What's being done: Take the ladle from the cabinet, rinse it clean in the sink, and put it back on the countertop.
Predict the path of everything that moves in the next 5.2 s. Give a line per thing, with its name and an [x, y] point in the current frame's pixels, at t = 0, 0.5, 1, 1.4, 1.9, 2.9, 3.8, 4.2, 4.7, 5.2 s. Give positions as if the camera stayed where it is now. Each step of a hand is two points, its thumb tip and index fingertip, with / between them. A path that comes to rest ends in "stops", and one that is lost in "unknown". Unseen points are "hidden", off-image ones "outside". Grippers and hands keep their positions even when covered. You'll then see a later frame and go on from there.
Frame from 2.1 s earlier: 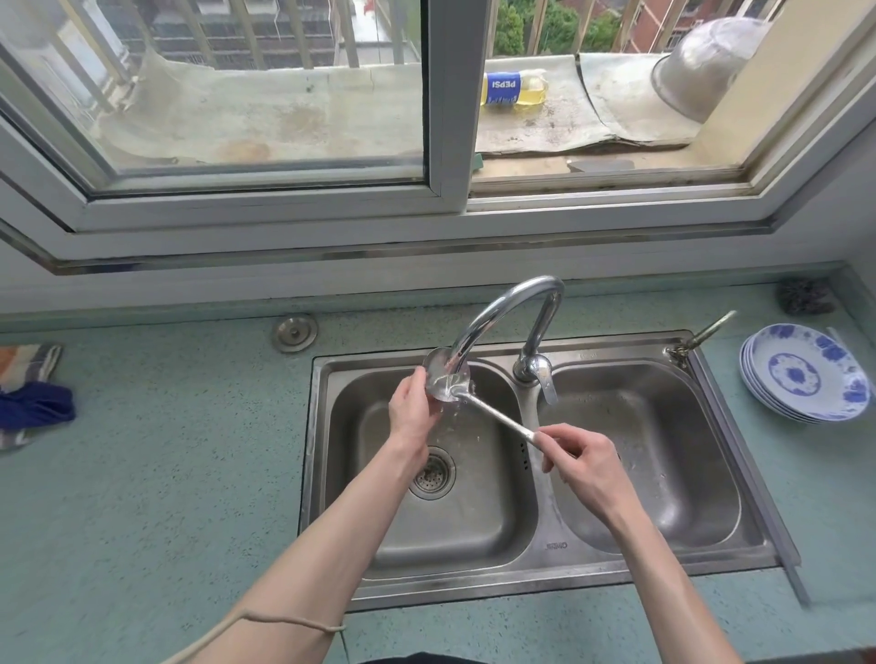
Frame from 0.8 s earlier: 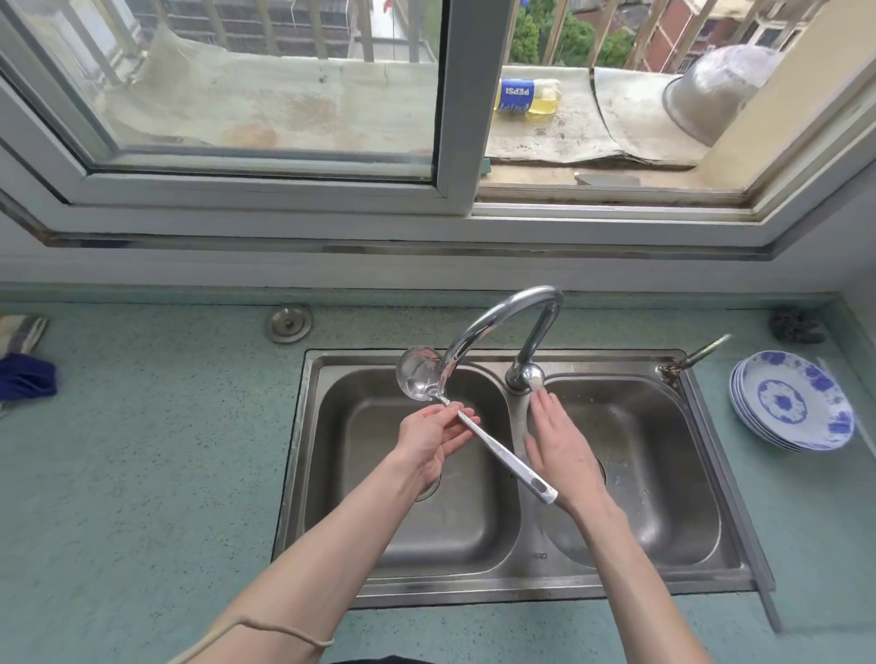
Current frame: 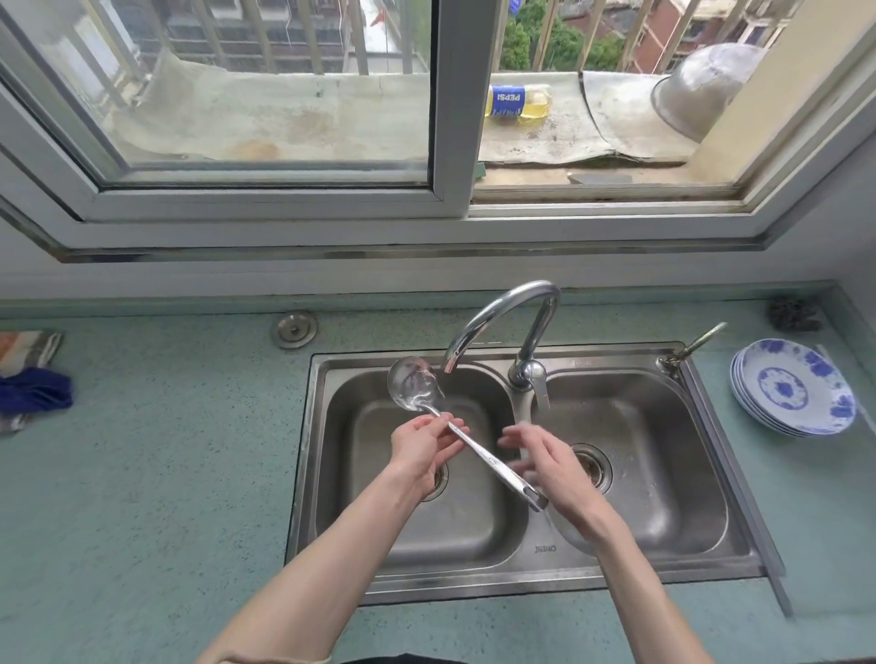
steel ladle: [460, 433] [436, 441] [439, 443] [398, 471] outside hidden hidden hidden hidden hidden
left hand: [451, 418]/[452, 420] [430, 428]/[428, 434] [434, 432]/[435, 436] [390, 457]/[393, 451] [176, 651]/[192, 633] unknown
right hand: [520, 426]/[501, 435] [476, 476]/[472, 501] [479, 488]/[475, 497] [439, 518]/[443, 528] outside unknown

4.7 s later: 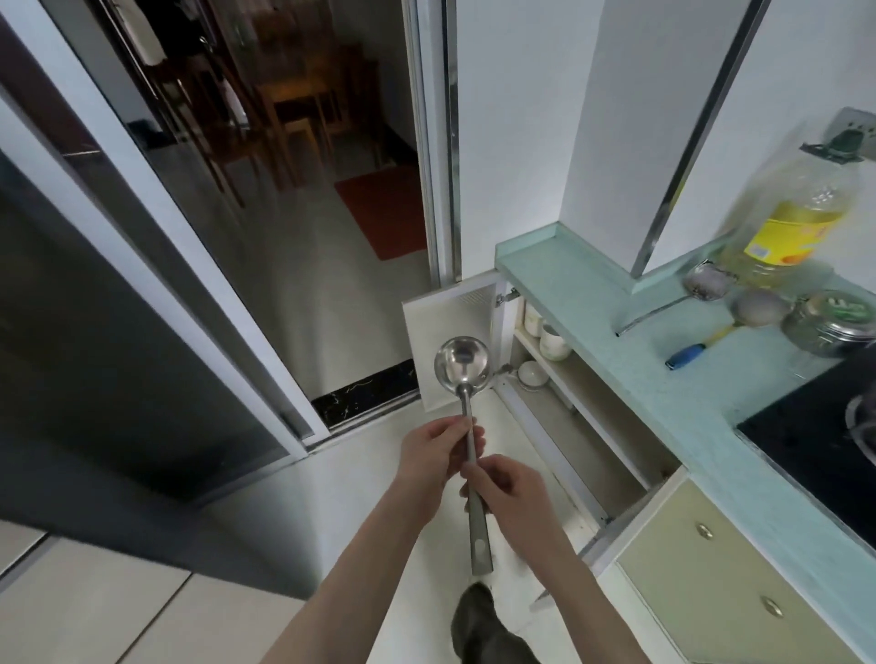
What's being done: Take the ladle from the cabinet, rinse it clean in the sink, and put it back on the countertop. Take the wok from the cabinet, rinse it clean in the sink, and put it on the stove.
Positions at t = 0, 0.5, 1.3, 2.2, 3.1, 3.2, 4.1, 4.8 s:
steel ladle: [471, 441] [496, 328] [619, 287] [751, 338] [750, 359] stops
left hand: [467, 424]/[476, 427] [495, 321]/[500, 323] [624, 288]/[626, 291] [751, 344]/[754, 339] [748, 360]/[753, 357] [746, 362]/[752, 359] [710, 329]/[714, 326] [554, 295]/[563, 285]
right hand: [469, 465]/[463, 480] [491, 349]/[485, 354] [599, 303]/[598, 309] [729, 348]/[731, 351] [736, 371]/[737, 376] [732, 374]/[731, 379] [712, 347]/[732, 350] [568, 304]/[602, 306]

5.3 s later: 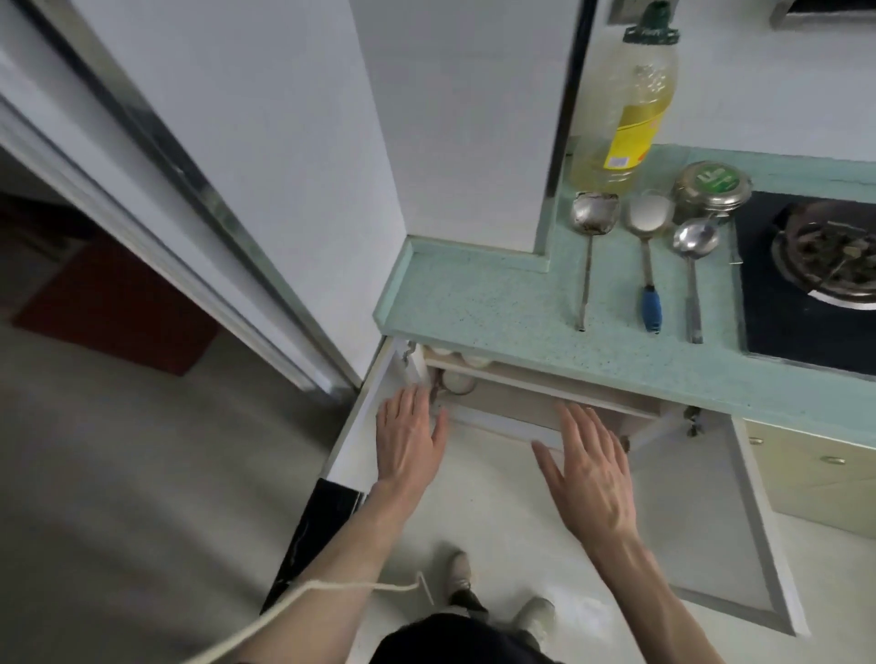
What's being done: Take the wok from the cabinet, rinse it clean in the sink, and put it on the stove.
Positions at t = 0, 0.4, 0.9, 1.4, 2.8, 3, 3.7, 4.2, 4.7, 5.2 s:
olive cabinet door with white frame: [367, 427] [395, 408] [412, 417] [443, 397] [471, 393] [472, 387] [475, 380] [514, 396] stops
olive cabinet door with white frame: [712, 513] [712, 513] [712, 513] [712, 513] [612, 426] [614, 417] [582, 416] [590, 420] stops
left hand: [440, 408]/[425, 395] [376, 432]/[345, 417] [396, 456]/[385, 434] [503, 410]/[496, 409] [515, 390]/[515, 384] [511, 392]/[515, 377] [515, 364]/[520, 368] [614, 377]/[608, 355] [868, 489]/[846, 430] outside
right hand: [539, 442]/[565, 412] [533, 472]/[555, 446] [560, 472]/[583, 445] [703, 485]/[738, 467] [595, 413]/[600, 408] [588, 398]/[598, 392] [591, 384]/[597, 386] [671, 399]/[701, 384] outside outside

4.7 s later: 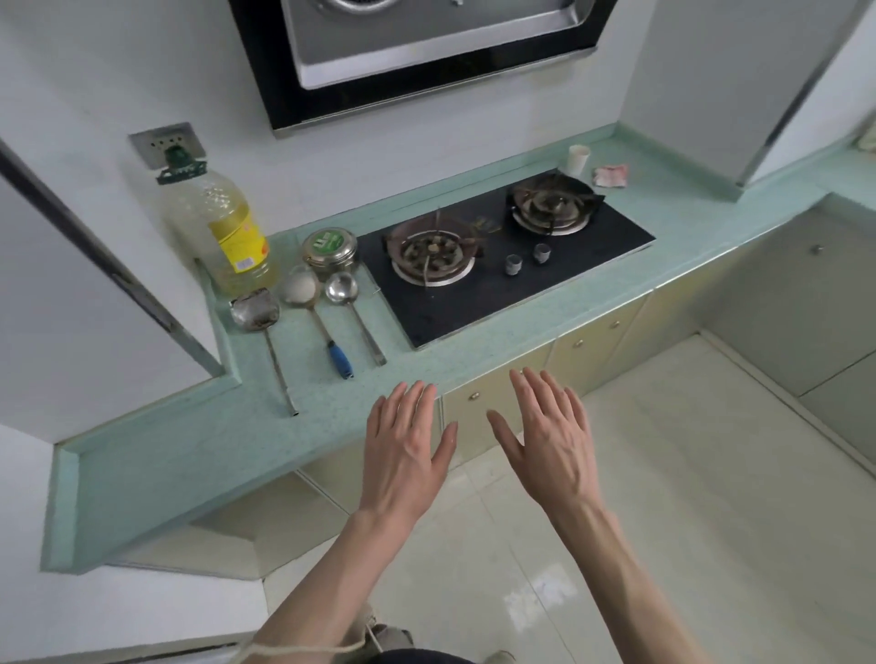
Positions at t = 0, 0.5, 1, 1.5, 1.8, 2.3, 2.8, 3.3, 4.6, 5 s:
olive cabinet door with two knobs: [479, 415] [479, 415] [479, 415] [479, 415] [479, 415] [479, 415] [500, 392] [499, 400] [468, 467] [452, 472]
olive cabinet door with two knobs: [591, 353] [591, 353] [591, 353] [591, 353] [591, 353] [591, 353] [598, 342] [596, 345] [649, 372] [650, 364]
left hand: [449, 422]/[427, 390] [555, 383]/[531, 358] [567, 324]/[550, 309] [581, 311]/[558, 308] [588, 319]/[566, 321] [543, 350]/[544, 346] [561, 341]/[546, 335] [570, 357]/[558, 361] [545, 516]/[514, 488] [542, 506]/[490, 497]
right hand: [496, 412]/[520, 375] [592, 382]/[614, 359] [614, 313]/[630, 302] [617, 307]/[621, 299] [613, 305]/[612, 303] [590, 321]/[582, 323] [586, 328]/[585, 320] [598, 333]/[597, 340] [739, 385]/[725, 354] [736, 393]/[739, 350]

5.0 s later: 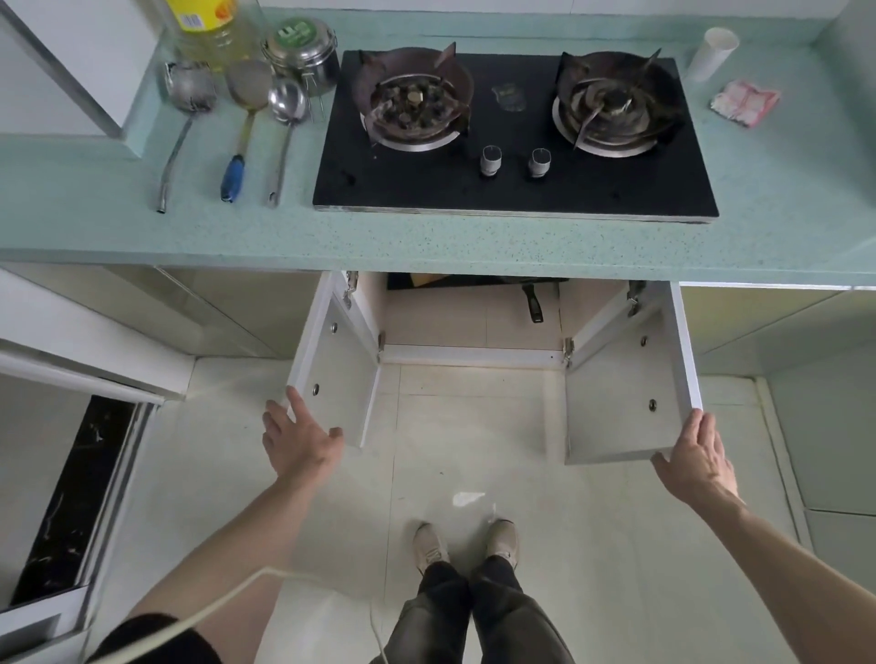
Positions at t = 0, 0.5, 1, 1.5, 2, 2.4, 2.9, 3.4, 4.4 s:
olive cabinet door with two knobs: [630, 376] [661, 383] stops
dark wok with black handle: [531, 297] [531, 297] [531, 297] [531, 297] [531, 297] [531, 297] [521, 298] [524, 308] [530, 357]
left hand: [336, 430]/[286, 391] [328, 421]/[289, 394] [462, 377]/[442, 352] [512, 343]/[495, 322] [508, 347]/[498, 336] [501, 330]/[494, 323] [505, 309]/[506, 311] [512, 321]/[518, 328] [528, 436]/[530, 448]
right hand: [653, 458]/[703, 414] [635, 431]/[676, 404] [546, 389]/[574, 359] [547, 344]/[570, 323] [543, 337]/[561, 330] [531, 316]/[551, 312] [522, 311]/[524, 315] [518, 342]/[524, 345] [531, 464]/[528, 478]

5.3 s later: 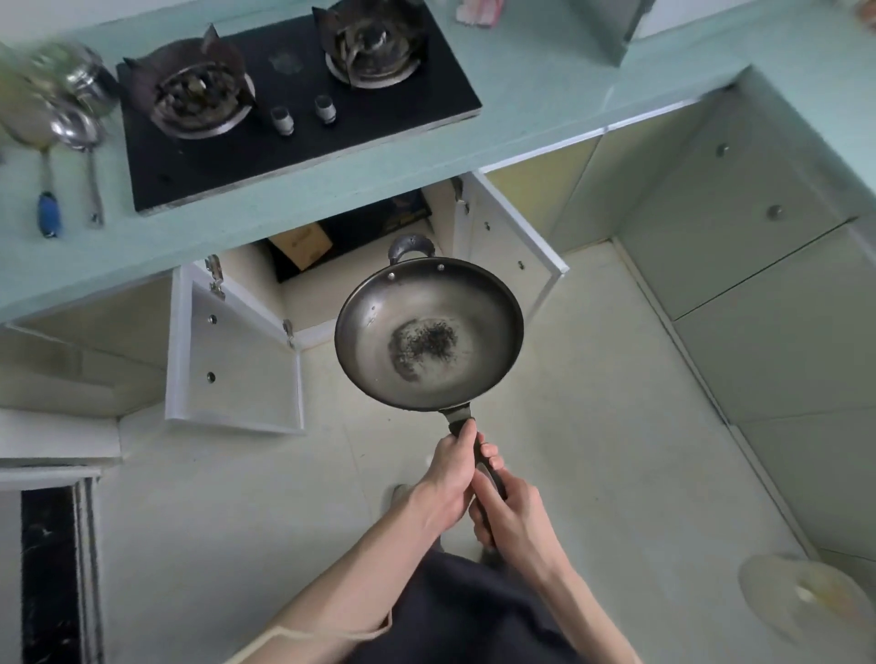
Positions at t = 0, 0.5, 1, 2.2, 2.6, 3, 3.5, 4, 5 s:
dark wok with black handle: [430, 334] outside outside outside outside outside outside outside outside
left hand: [472, 427]/[474, 445] [628, 430]/[634, 452] [807, 365]/[808, 386] outside outside outside outside outside outside
right hand: [477, 473]/[477, 502] [655, 502]/[638, 494] [799, 419]/[792, 392] outside outside outside outside outside outside

